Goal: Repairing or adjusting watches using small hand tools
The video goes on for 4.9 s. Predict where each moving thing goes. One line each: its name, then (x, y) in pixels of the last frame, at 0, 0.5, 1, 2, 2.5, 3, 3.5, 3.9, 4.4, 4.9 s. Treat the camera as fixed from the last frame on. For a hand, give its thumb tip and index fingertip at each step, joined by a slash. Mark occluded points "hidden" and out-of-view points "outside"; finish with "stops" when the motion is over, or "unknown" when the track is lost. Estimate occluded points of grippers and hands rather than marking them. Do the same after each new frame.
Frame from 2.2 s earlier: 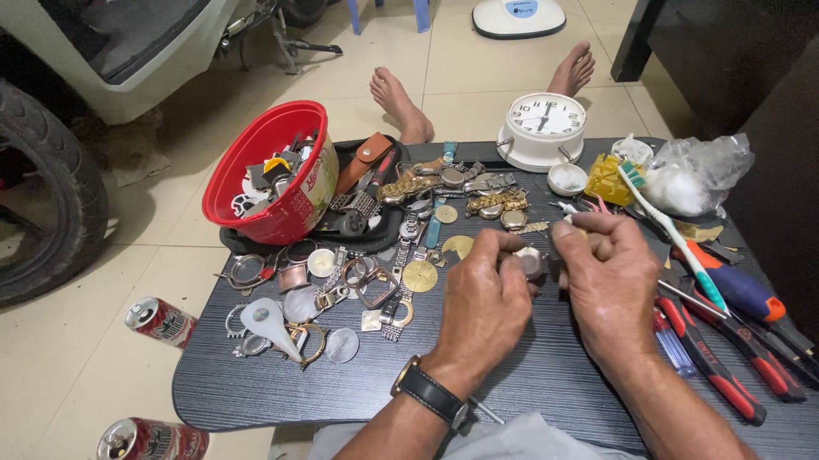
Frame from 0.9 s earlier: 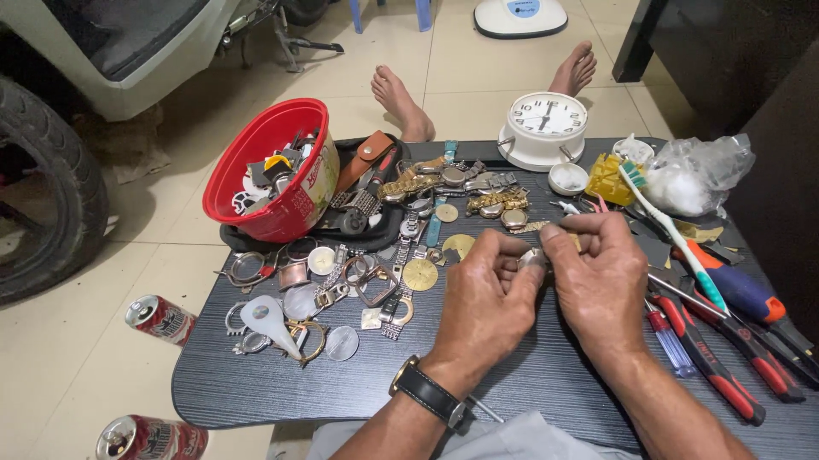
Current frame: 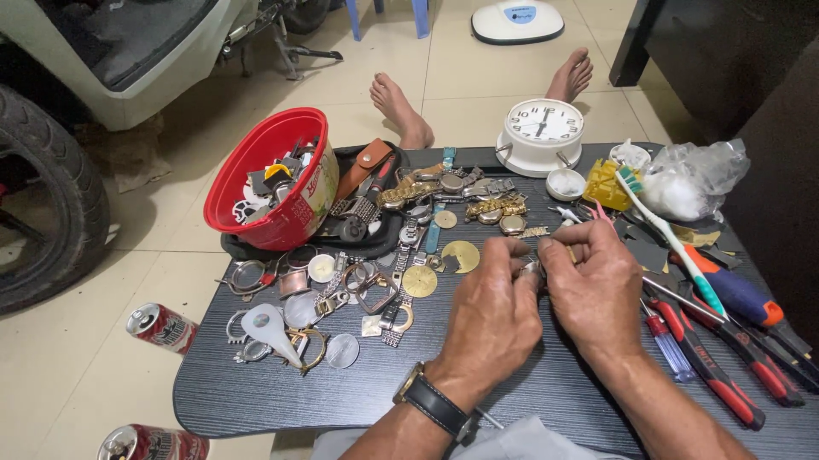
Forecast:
small dark sandpaper piece: (561, 256) (560, 253) (541, 261) (557, 253) (548, 254) (557, 259) (548, 257) (553, 257) (555, 260) (535, 263)
left hand: (526, 280)/(520, 251) (525, 278)/(520, 257) (513, 267)/(512, 246) (520, 278)/(510, 241) (522, 281)/(513, 244) (526, 278)/(519, 254) (520, 284)/(508, 245) (524, 289)/(519, 248) (517, 270)/(522, 248) (519, 273)/(507, 241)
right hand: (548, 247)/(554, 247) (548, 244)/(554, 244) (542, 251)/(545, 245) (545, 249)/(555, 235) (539, 255)/(545, 243) (563, 231)/(574, 223) (539, 253)/(547, 241) (543, 249)/(547, 240) (564, 235)/(578, 232) (546, 251)/(563, 247)

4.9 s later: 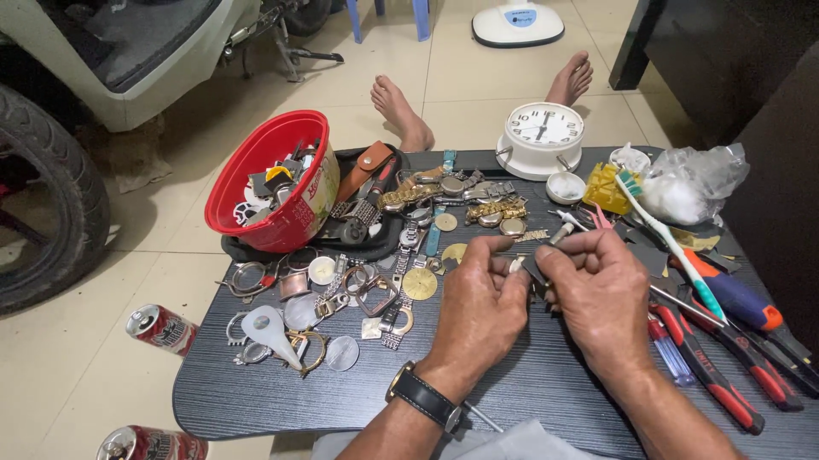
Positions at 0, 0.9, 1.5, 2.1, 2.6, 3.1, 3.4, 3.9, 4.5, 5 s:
silver watch case: (517, 266) (513, 271) (522, 261) (527, 279) (521, 262) (512, 257) (533, 271) (526, 268) (529, 261) (537, 262)
small dark sandpaper piece: (535, 267) (527, 254) (535, 256) (539, 255) (534, 265) (533, 259) (544, 256) stops
left hand: (518, 277)/(507, 245) (490, 250)/(504, 249) (499, 260)/(520, 250) (501, 266)/(523, 251) (498, 251)/(520, 250) (501, 262)/(506, 244) (527, 277)/(531, 259) (508, 268)/(521, 262) (512, 268)/(525, 250) (518, 272)/(526, 247)
right hand: (546, 256)/(562, 251) (514, 260)/(539, 236) (522, 267)/(543, 231) (534, 251)/(553, 236) (510, 276)/(533, 239) (519, 262)/(535, 243) (550, 243)/(568, 231) (540, 250)/(555, 233) (546, 243)/(562, 227) (558, 237)/(570, 227)

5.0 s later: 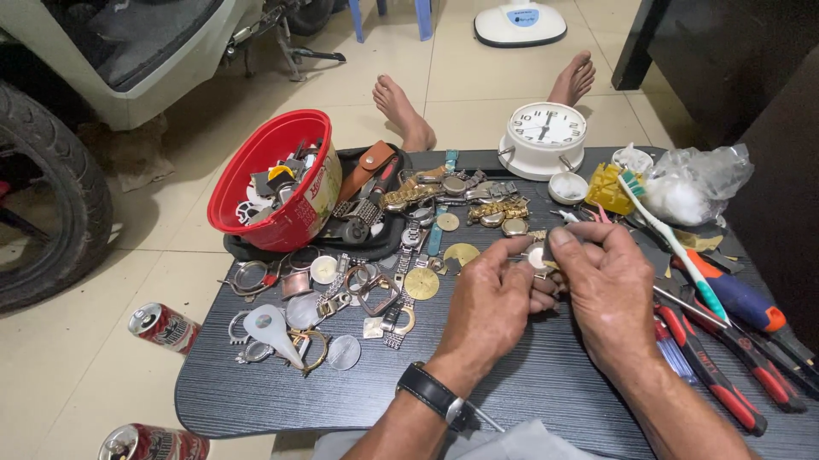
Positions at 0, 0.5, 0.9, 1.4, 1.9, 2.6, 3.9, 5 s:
left hand: (521, 268)/(529, 243) (524, 259)/(532, 246) (521, 265)/(526, 247) (520, 260)/(522, 242) (507, 257)/(519, 251) (521, 259)/(540, 259) (518, 249)/(533, 245) (519, 242)/(531, 251)
right hand: (562, 233)/(573, 223) (553, 242)/(566, 221) (561, 237)/(570, 223) (560, 240)/(577, 226) (526, 258)/(549, 231) (541, 240)/(553, 231) (542, 247)/(552, 222) (557, 246)/(563, 222)

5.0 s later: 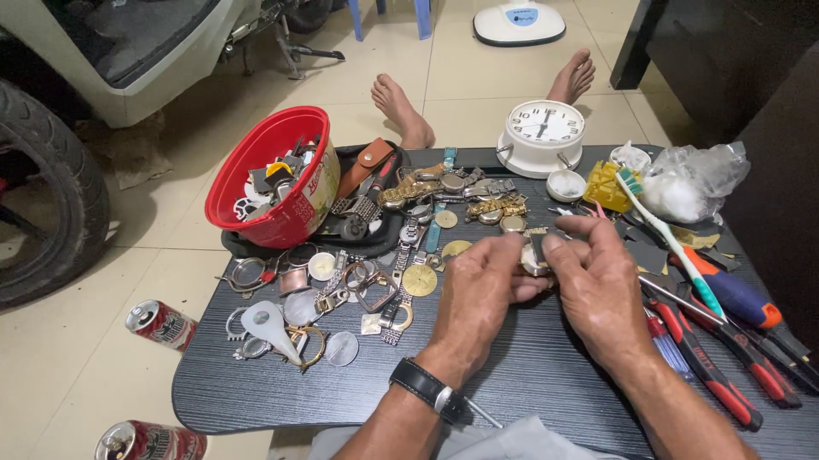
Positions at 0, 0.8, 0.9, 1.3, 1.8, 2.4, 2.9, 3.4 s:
silver watch case: (532, 259) (539, 265) (537, 264) (542, 268) (526, 264) (521, 249) (511, 242) (520, 253)
left hand: (518, 239)/(530, 248) (523, 253)/(530, 243) (516, 254)/(526, 243) (526, 263)/(518, 236) (514, 254)/(521, 239) (501, 247)/(507, 236) (489, 240)/(498, 226) (501, 240)/(510, 240)
right hand: (556, 244)/(562, 220) (555, 237)/(567, 220) (553, 240)/(567, 215) (545, 235)/(561, 224) (538, 255)/(553, 224) (538, 246)/(553, 223) (561, 240)/(569, 224) (525, 251)/(538, 225)

